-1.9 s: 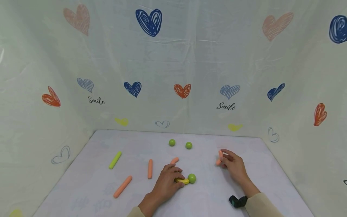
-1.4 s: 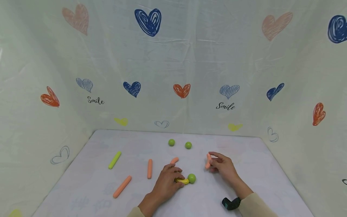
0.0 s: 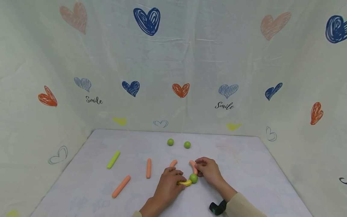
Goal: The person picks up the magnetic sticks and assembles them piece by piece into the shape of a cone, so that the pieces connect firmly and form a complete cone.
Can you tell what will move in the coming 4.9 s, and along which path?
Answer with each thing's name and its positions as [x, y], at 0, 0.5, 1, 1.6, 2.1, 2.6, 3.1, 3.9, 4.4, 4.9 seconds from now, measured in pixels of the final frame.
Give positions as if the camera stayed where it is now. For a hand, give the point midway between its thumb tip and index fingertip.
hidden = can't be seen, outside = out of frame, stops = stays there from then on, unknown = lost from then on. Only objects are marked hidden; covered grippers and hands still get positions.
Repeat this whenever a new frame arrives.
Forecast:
green magnetic ball: [170, 142] [170, 142] [170, 142] [170, 142] [170, 142] [170, 142] [171, 142] [171, 142] [173, 143] [179, 145]
curved pink magnetic stick: [173, 164] [172, 165] [173, 166] [173, 166] [175, 168] [176, 171] stops
left hand: [184, 186] [185, 188] [185, 188] [186, 188] [179, 176] [171, 149] [173, 140] [172, 142] [172, 144] [178, 147]
right hand: [194, 166] [195, 166] [193, 176] [192, 179] [193, 179] stops

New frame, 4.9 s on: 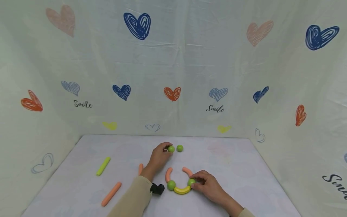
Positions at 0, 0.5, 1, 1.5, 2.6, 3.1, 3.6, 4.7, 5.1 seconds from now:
green magnetic ball: [191, 183] [191, 182] [191, 183] [191, 183] [192, 184] [193, 183] [191, 179] [189, 177] [190, 175]
green magnetic ball: [171, 149] [176, 156] [176, 163] [176, 165] [178, 167] [179, 168] [176, 165] [175, 164] [173, 166]
curved pink magnetic stick: [168, 174] [168, 174] [168, 174] [168, 174] hidden [171, 182] [169, 180] [168, 178] [168, 176]
left hand: [170, 151] [175, 159] [176, 166] [175, 167] [177, 169] [178, 170] [175, 167] [173, 165] [161, 163]
right hand: [188, 184] [188, 184] [188, 183] [188, 183] [188, 174] [188, 174] [189, 172] [187, 178] [188, 176]

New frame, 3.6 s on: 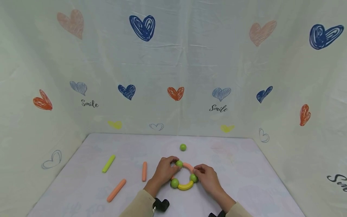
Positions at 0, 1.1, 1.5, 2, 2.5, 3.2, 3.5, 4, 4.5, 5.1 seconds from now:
curved yellow magnetic stick: [186, 187] [185, 185] [188, 185] [192, 182] stops
green magnetic ball: [194, 178] [192, 176] [193, 174] [193, 170] stops
green magnetic ball: [175, 183] [174, 182] [177, 185] [181, 185] stops
straight pink magnetic stick: [144, 171] [144, 171] [144, 171] [144, 171] [145, 170] [147, 169] [150, 169] [150, 169] [150, 167] [152, 156]
left hand: [178, 166] [176, 163] [164, 161] [145, 165] [144, 172] [143, 171] [146, 168] [148, 169] [148, 168] [149, 159]

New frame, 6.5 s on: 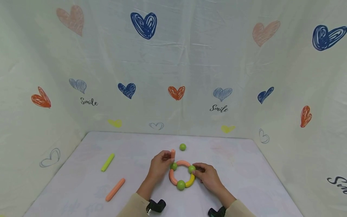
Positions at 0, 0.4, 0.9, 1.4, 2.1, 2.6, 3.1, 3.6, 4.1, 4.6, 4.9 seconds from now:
curved yellow magnetic stick: [191, 181] [191, 181] [190, 182] [184, 183] [180, 183] stops
green magnetic ball: [192, 169] [192, 169] [192, 170] [191, 173] [190, 175] stops
green magnetic ball: [174, 166] [174, 166] [174, 167] [176, 162] [178, 162] [181, 161] stops
green magnetic ball: [181, 185] [181, 185] [180, 185] [173, 180] [170, 177] [170, 174] stops
curved pink magnetic stick: [172, 177] [172, 177] [172, 178] [170, 172] [170, 166] [172, 164] stops
straight pink magnetic stick: [173, 156] [174, 156] [174, 157] [178, 152] [181, 153] [184, 152] stops
straight pink magnetic stick: [115, 189] [115, 189] [115, 189] [115, 189] [115, 189] [116, 188] [117, 187] [117, 181] [125, 175] [126, 168] [127, 164]
left hand: [171, 159] [172, 160] [172, 163] [170, 165] [167, 176] [135, 179] [117, 191] [116, 184] [122, 178] [123, 169] [123, 166]
right hand: [191, 171] [191, 171] [189, 171] [189, 175] [187, 176] stops

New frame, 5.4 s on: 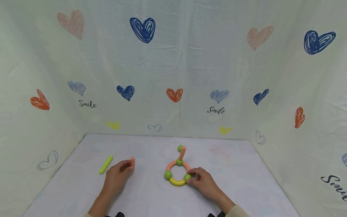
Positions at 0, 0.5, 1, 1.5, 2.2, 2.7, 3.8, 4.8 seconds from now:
curved pink magnetic stick: [187, 166] [187, 166] [187, 166] [187, 166] [188, 173] [186, 179] [186, 182] [184, 184]
curved yellow magnetic stick: [177, 183] [177, 183] [177, 183] [177, 183] [171, 184] [167, 184] [167, 183] [165, 179]
green magnetic ball: [187, 178] [187, 178] [187, 178] [187, 178] [183, 184] [178, 188] [177, 189] [173, 188]
green magnetic ball: [179, 162] [179, 162] [179, 162] [179, 162] [182, 165] [183, 169] [183, 172] [185, 173]
curved pink magnetic stick: [170, 165] [170, 165] [170, 165] [170, 165] [174, 165] [174, 166] [175, 167] [178, 167]
straight pink magnetic stick: [182, 153] [182, 153] [182, 153] [182, 153] [186, 158] [187, 162] stops
straight pink magnetic stick: [132, 164] [147, 163] [163, 164] [169, 165] [167, 164] [165, 163] [168, 162] [169, 160]
left hand: [129, 166] [145, 165] [162, 166] [167, 168] [166, 171] [163, 170] [165, 169] [115, 162]

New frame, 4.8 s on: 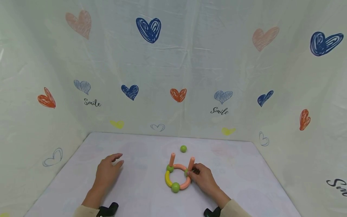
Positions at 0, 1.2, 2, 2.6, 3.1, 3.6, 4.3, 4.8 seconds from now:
straight lime-green magnetic stick: hidden [112, 162] [113, 163] [113, 158] [116, 158] [129, 157] [147, 160] [164, 169]
left hand: [119, 160] [106, 165] [108, 166] [108, 162] [111, 161] [125, 161] [144, 165] [162, 173]

